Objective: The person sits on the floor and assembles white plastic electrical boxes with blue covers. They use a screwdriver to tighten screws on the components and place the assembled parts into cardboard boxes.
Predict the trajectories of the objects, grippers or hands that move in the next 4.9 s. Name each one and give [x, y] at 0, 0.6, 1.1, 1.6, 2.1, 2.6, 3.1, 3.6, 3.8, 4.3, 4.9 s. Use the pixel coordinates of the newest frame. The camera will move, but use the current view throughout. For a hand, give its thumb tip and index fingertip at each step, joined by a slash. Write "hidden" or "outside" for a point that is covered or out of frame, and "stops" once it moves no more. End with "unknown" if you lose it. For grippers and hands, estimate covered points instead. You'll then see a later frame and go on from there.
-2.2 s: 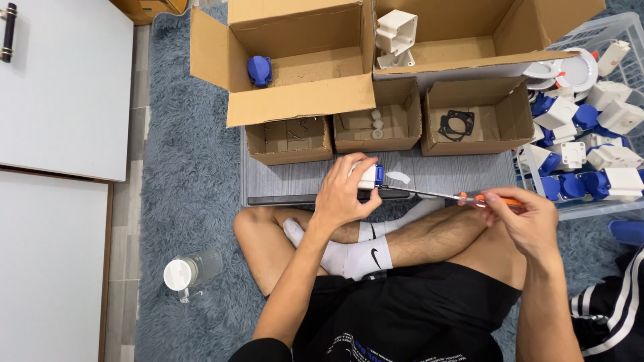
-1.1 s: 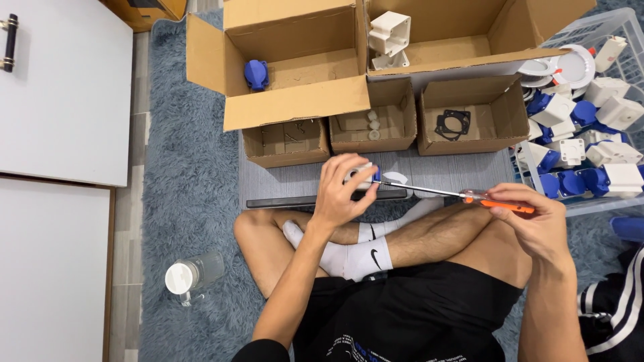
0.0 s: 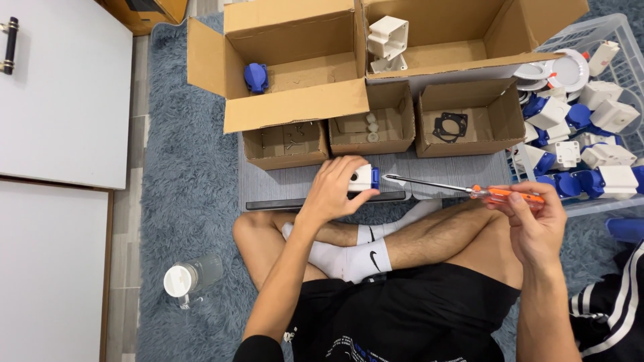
orange-handled screwdriver: [471, 190] [462, 192] [457, 191] stops
right hand: [514, 195]/[515, 189] [502, 196]/[501, 189] [495, 189]/[493, 187] [492, 181]/[480, 199] [481, 201]/[482, 185] [482, 190]/[475, 191] [483, 185]/[473, 193] [474, 202]/[476, 182] [482, 193]/[479, 193] [482, 189]/[477, 192] [480, 196]/[479, 189]

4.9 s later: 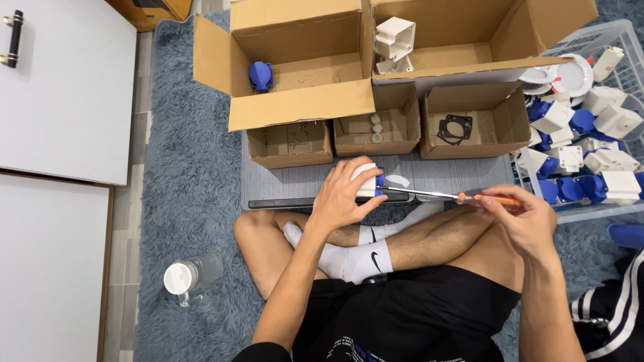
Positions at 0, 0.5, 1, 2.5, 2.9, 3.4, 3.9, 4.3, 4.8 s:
orange-handled screwdriver: [460, 197] [461, 199] [461, 198] [480, 193] [476, 189] [475, 193] [468, 198] [463, 196] [461, 197]
small metal screw: hidden hidden [381, 188] [309, 135] hidden hidden hidden hidden hidden
left hand: [385, 197]/[380, 172] [385, 198]/[380, 172] [377, 192]/[380, 171] [310, 139]/[304, 140] [373, 191]/[361, 167] [384, 193]/[373, 166] [384, 193]/[378, 179] [382, 191]/[381, 178] [385, 191]/[384, 178]
right hand: [483, 199]/[483, 192] [483, 199]/[482, 193] [485, 197]/[483, 193] [508, 213]/[513, 198] [517, 199]/[516, 191] [518, 202]/[516, 195] [507, 204]/[506, 195] [501, 198]/[499, 191] [486, 206]/[486, 192]

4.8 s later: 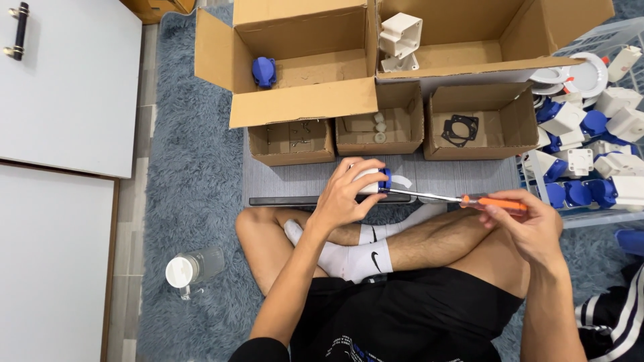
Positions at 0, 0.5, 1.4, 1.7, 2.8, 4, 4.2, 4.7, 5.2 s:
orange-handled screwdriver: [464, 200] [460, 202] [461, 200] [461, 196] [461, 198] [467, 198] [468, 198] [473, 199] [485, 196]
small metal screw: hidden hidden hidden hidden hidden hidden hidden [386, 183] [297, 131]
left hand: [386, 192]/[385, 179] [387, 189]/[388, 176] [386, 185]/[391, 171] [387, 184]/[390, 172] [378, 191]/[386, 181] [379, 188]/[384, 178] [379, 187]/[383, 177] [383, 185]/[385, 179] [301, 134]/[295, 139]
right hand: [490, 210]/[490, 196] [492, 190]/[480, 201] [487, 200]/[484, 192] [485, 209]/[488, 192] [484, 195]/[482, 192] [494, 202]/[491, 197] [496, 202]/[492, 191] [508, 199]/[498, 194] [527, 205]/[514, 194]

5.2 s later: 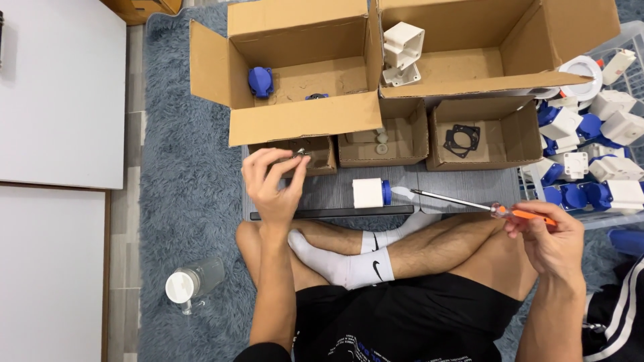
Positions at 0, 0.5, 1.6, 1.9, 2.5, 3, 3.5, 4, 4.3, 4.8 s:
orange-handled screwdriver: [490, 208] [484, 204] [469, 207] [468, 210] stops
left hand: [305, 154]/[300, 160] [392, 210]/[376, 177] [386, 203]/[385, 191] [386, 203]/[389, 192] [385, 201]/[391, 191] [384, 202]/[392, 191] [384, 201]/[389, 193] stops
right hand: [532, 219]/[518, 206] [525, 216]/[523, 205] [517, 207]/[510, 204] [510, 202]/[498, 207] [491, 224]/[497, 212] [491, 221]/[496, 211] [489, 214]/[489, 206] [493, 205]/[480, 211] [486, 220]/[489, 211] [488, 208]/[484, 205]

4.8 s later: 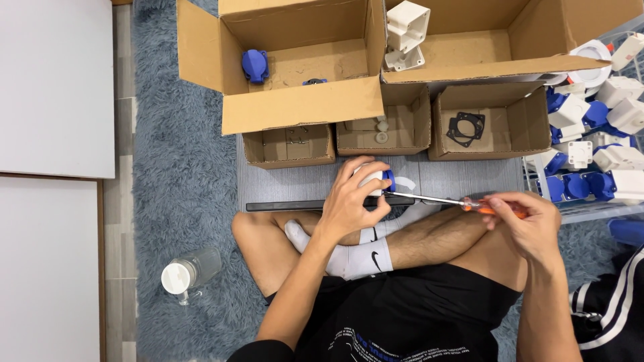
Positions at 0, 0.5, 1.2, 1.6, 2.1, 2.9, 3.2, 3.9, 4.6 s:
orange-handled screwdriver: [465, 203] [465, 203] [465, 202] [467, 196] [467, 199] [477, 202] [488, 195] [477, 181] [468, 176]
left hand: [381, 194]/[387, 185] [380, 195]/[387, 187] [381, 193]/[388, 187] [381, 192]/[389, 187] [381, 192]/[387, 188] [393, 190]/[395, 185] [377, 184]/[379, 181] [382, 199]/[375, 176] [392, 202]/[391, 170]
right hand: [491, 200]/[486, 197] [496, 199]/[482, 197] [494, 190]/[484, 207] [489, 210]/[497, 200] [490, 208]/[493, 197] [509, 207]/[503, 198] [522, 202]/[517, 193] [501, 197]/[501, 181] [492, 185]/[489, 177]

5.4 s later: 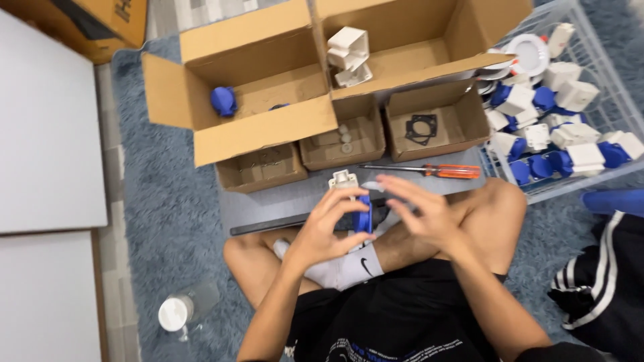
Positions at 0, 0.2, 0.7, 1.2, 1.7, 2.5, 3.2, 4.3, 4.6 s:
orange-handled screwdriver: [427, 170] [427, 170] [427, 170] [427, 170] [427, 174] [399, 234] [403, 231] [394, 243] [396, 239]
blue socket cover with black insert: [362, 215] [366, 220] [311, 216] [321, 228] [333, 229] [333, 226] [337, 227] [328, 226] [330, 226]
black rubber gasket: hidden [372, 218] [400, 169] [430, 116] stops
left hand: [374, 235]/[371, 208] [376, 241]/[369, 214] [326, 228]/[305, 210] [317, 237]/[318, 211] [315, 230]/[334, 213] [312, 218]/[334, 211] [323, 218]/[343, 213] [311, 212]/[333, 213] [314, 213]/[334, 213]
right hand: [385, 199]/[378, 186] [377, 208]/[371, 201] [456, 164]/[455, 156] [427, 171]/[426, 168] [408, 173]/[401, 172] [393, 233]/[371, 228] [396, 233]/[375, 231] [384, 242]/[365, 235] [385, 238]/[365, 235]

